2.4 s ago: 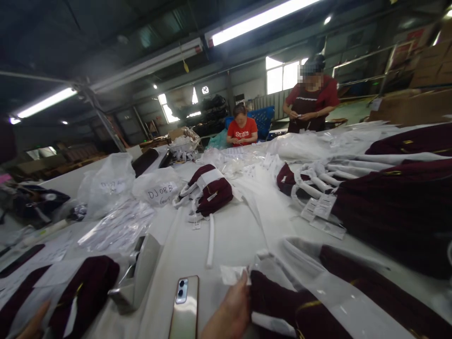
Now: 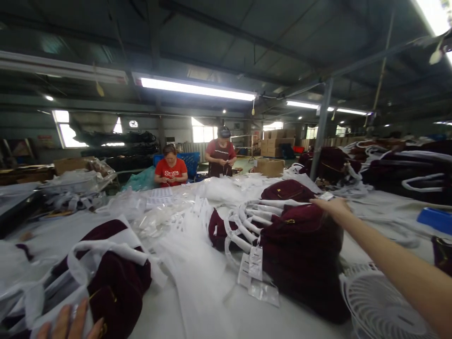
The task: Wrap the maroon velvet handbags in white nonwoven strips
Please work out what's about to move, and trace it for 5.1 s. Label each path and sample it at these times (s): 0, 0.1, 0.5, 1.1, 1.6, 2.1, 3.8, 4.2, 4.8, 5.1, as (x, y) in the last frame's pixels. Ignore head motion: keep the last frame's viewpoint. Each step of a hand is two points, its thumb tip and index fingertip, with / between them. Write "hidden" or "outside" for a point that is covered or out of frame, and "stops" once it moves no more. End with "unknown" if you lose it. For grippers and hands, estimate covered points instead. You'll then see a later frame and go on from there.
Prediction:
maroon handbag with white band: hidden hidden (47, 326) outside stops
maroon velvet handbag: (300, 231) (302, 230) (311, 228) (337, 222) outside outside outside outside outside outside

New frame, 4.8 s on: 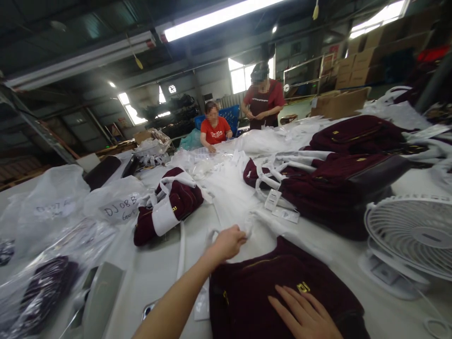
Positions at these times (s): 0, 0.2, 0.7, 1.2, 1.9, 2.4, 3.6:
maroon velvet handbag: (282, 297) (285, 300) (286, 295) (287, 306) (287, 296) (283, 292) (255, 284)
left hand: (243, 239)/(243, 243) (263, 270)/(257, 269) (246, 257)/(252, 261) (260, 266)/(251, 266) (264, 262)/(253, 260) (266, 266)/(257, 262) (252, 258)/(248, 255)

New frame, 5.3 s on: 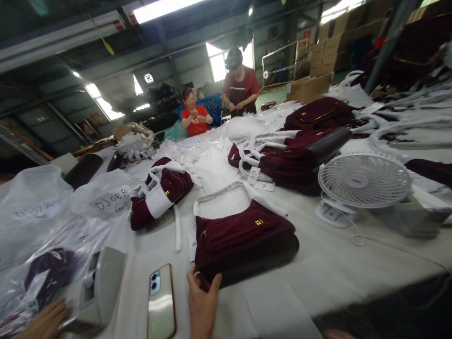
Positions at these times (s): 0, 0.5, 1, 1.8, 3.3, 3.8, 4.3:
white nonwoven strip: hidden hidden (217, 180) (224, 184) (243, 237) (267, 302) (254, 247)
left hand: (215, 273)/(199, 267) (208, 179)/(204, 180) (216, 180)/(215, 182) (220, 180)/(225, 183) (253, 273)/(253, 247) (247, 262)/(251, 242) unknown

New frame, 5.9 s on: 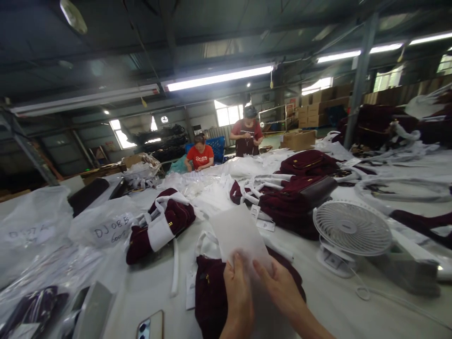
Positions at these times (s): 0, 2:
white nonwoven strip: (244, 250) (231, 316)
left hand: (240, 252)/(243, 250) outside/(235, 312)
right hand: (252, 258)/(251, 255) (232, 307)/(227, 304)

